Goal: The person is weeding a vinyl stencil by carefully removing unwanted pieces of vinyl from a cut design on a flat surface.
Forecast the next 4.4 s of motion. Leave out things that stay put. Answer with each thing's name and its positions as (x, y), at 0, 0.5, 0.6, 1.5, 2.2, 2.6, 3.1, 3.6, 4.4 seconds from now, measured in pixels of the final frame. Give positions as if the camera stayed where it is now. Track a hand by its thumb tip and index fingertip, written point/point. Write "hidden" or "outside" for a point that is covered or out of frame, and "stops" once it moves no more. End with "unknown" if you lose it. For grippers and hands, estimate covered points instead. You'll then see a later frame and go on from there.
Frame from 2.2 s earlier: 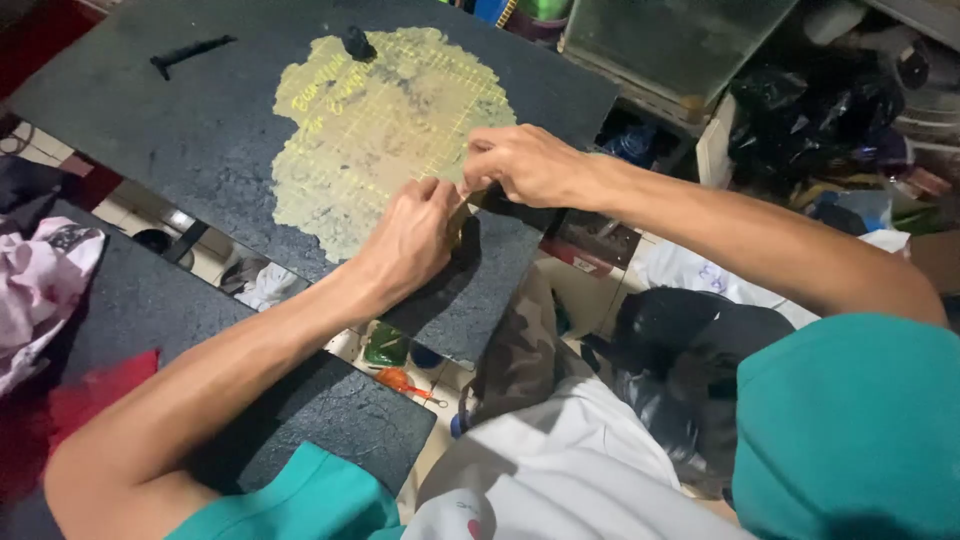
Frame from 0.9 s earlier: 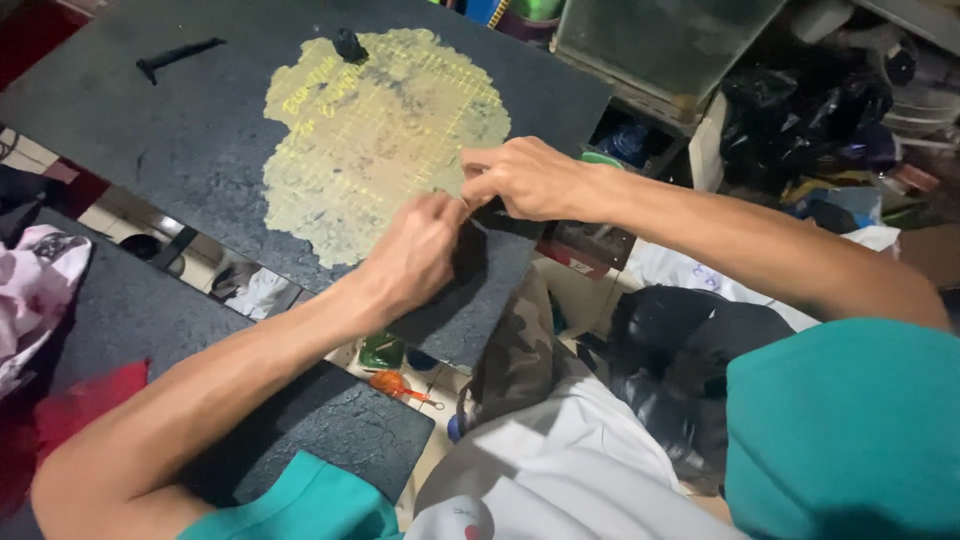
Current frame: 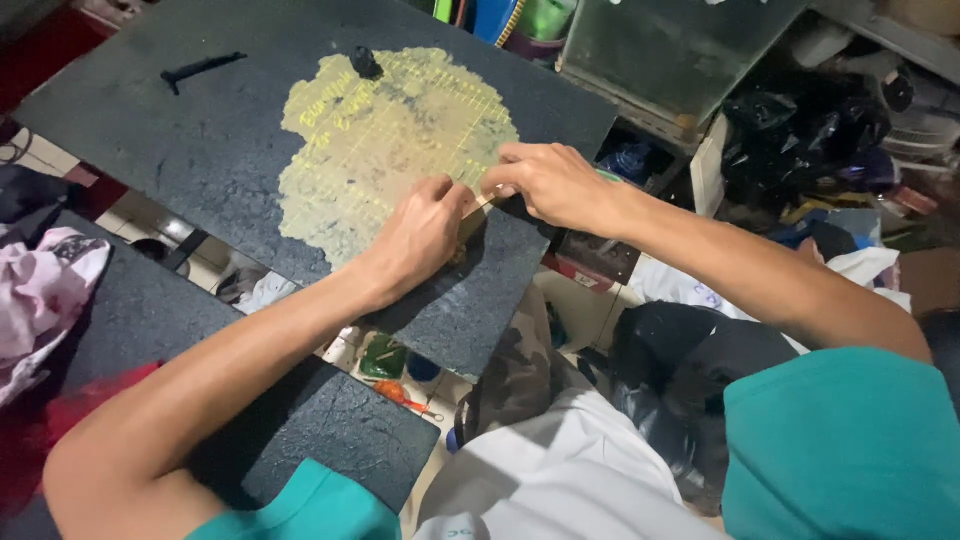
flat wooden stick tool: (480, 202) (483, 206) (485, 205) (485, 205) (458, 186) (482, 173) stops
left hand: (461, 213)/(464, 209) (470, 218)/(479, 217) (470, 221)/(481, 218) (470, 227)/(480, 221) (424, 177)/(425, 148) (429, 188)/(434, 159) (471, 236)/(468, 239) (475, 233)/(467, 230) (423, 179)/(424, 181)
right hand: (516, 185)/(507, 195) (520, 187)/(509, 207) (526, 187)/(497, 211) (518, 193)/(510, 207) (494, 195)/(475, 200) (473, 223)/(492, 218) (475, 215)/(493, 210) (499, 228)/(484, 218) (483, 224)/(491, 231)

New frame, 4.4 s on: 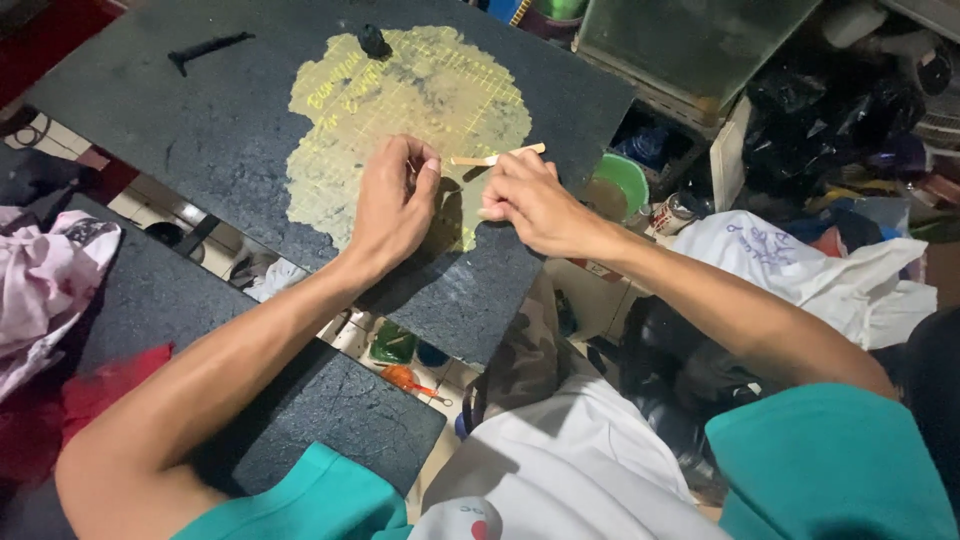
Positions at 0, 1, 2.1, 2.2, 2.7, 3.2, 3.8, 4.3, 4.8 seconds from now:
black ball of vinyl scraps: (374, 40) (374, 40) (374, 40) (374, 40) (374, 40) (374, 40) (372, 40) (398, 59) (426, 79)
left hand: (430, 163)/(432, 165) (456, 194)/(452, 183) (467, 215)/(467, 206) (462, 210)/(465, 203) (467, 217)/(469, 207) stops
right hand: (492, 210)/(500, 217) (493, 187)/(484, 199) (493, 194)/(501, 189) (493, 202)/(496, 195) (515, 172)/(520, 191) (417, 26)/(451, 17) (367, 8)/outside (384, 32)/(354, 12) (381, 27)/(413, 44)

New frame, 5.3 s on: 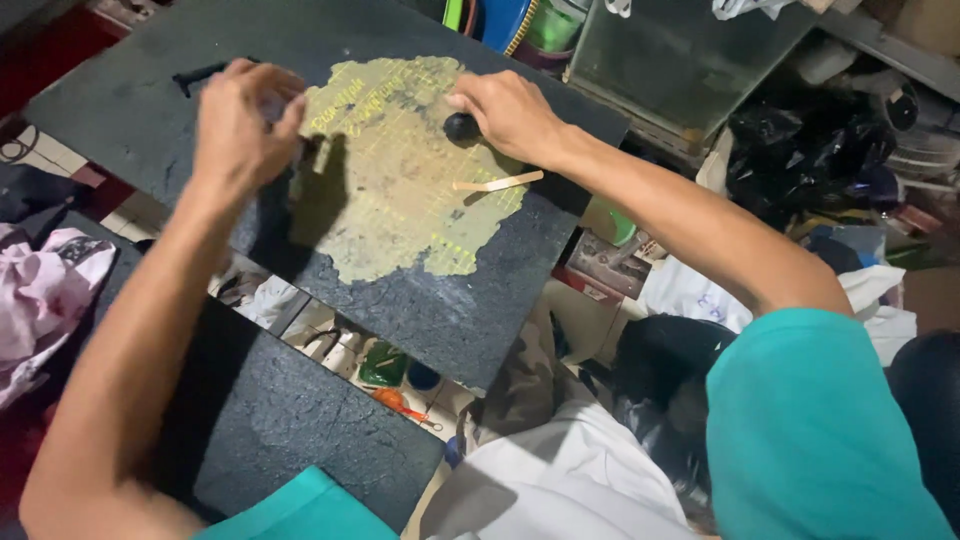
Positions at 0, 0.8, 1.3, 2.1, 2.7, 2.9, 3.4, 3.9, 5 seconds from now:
black ball of vinyl scraps: (461, 127) (474, 116) (489, 96) (494, 85) (500, 84) (477, 101) (466, 122) (476, 108) (487, 99)
left hand: (301, 103)/(299, 98) (350, 126)/(351, 115) (349, 124)/(364, 103) (348, 119)/(341, 117) (348, 119)/(335, 124) (344, 120)/(345, 94) (339, 119)/(333, 123) (339, 117)/(342, 108) (319, 108)/(324, 112)
right hand: (451, 99)/(472, 117) (460, 124)/(471, 111) (472, 100)/(478, 97) (490, 81)/(491, 79) (495, 80)/(498, 41) (477, 103)/(462, 90) (448, 128)/(446, 131) (457, 119)/(453, 115) (464, 93)/(470, 95)

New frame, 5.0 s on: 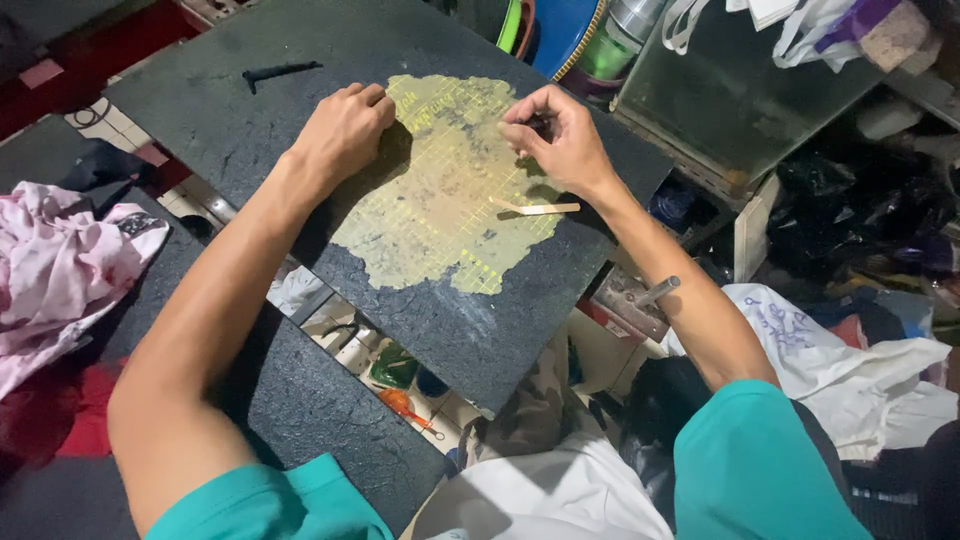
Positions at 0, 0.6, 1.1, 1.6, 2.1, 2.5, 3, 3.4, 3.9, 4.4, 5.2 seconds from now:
black ball of vinyl scraps: (534, 127) (506, 126) (503, 124) (500, 140) (518, 118) (565, 109) (528, 181) (501, 234) stops
left hand: (371, 116)/(375, 120) (477, 111)/(484, 113) (482, 127)/(496, 110) (492, 148)/(486, 143) (496, 142)/(500, 130) (364, 161)/(371, 155) (452, 339)/(461, 259) (456, 337)/(456, 281) (457, 336)/(462, 273) (456, 347)/(447, 282) (462, 309)/(471, 289)
right hand: (513, 119)/(518, 121) (502, 127)/(498, 109) (509, 127)/(513, 100) (507, 123)/(500, 111) (524, 111)/(525, 102) (543, 109)/(554, 97) (539, 192)/(511, 177) (489, 245)/(480, 223) (493, 242)/(485, 224) (506, 274)/(490, 254) (505, 288)/(502, 295)

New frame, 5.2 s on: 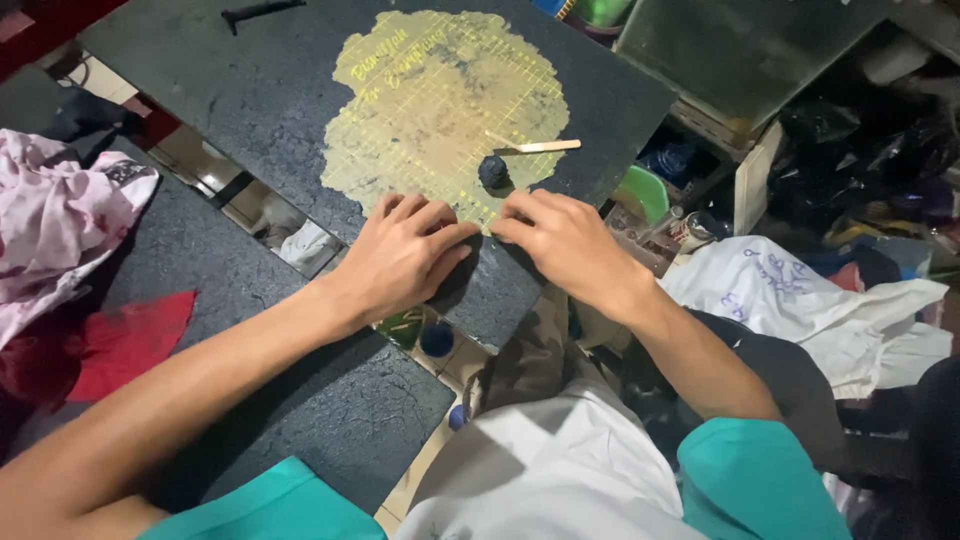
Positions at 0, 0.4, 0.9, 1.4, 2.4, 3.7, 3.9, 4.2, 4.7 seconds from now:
left hand: (464, 249)/(472, 229) (483, 238)/(475, 238) (471, 233)/(475, 235) (461, 202)/(471, 196) (464, 214)/(475, 209) (485, 239)/(483, 240) (493, 234)/(489, 234) (485, 228)/(477, 233) (499, 230)/(488, 226)
right hand: (506, 224)/(503, 232) (495, 227)/(503, 235) (508, 218)/(505, 235) (487, 232)/(495, 235) (496, 228)/(501, 240) (504, 238)/(494, 233) (503, 225)/(497, 231) (496, 227)/(500, 233) (519, 208)/(513, 210)

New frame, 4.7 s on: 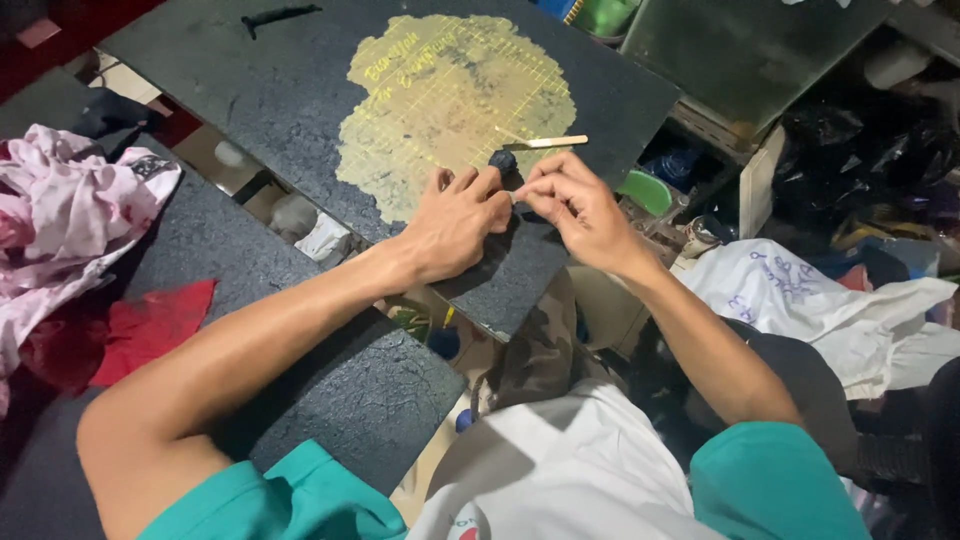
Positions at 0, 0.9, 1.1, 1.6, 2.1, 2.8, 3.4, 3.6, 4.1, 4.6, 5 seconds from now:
left hand: (507, 222)/(496, 219) (492, 214)/(494, 218) (493, 224)/(493, 224) (495, 221)/(492, 228) (465, 159)/(467, 166) (497, 234)/(499, 232) (491, 214)/(491, 228) (497, 218)/(492, 227) (488, 221)/(485, 221) (496, 212)/(496, 225) (482, 213)/(475, 217)
right hand: (528, 197)/(521, 200) (496, 225)/(511, 232) (499, 224)/(511, 232) (510, 217)/(510, 223) (492, 236)/(493, 225) (503, 229)/(511, 229) (502, 234)/(507, 234) (506, 231)/(508, 232) (511, 233)/(502, 226) (506, 236)/(504, 225) (507, 218)/(514, 225)

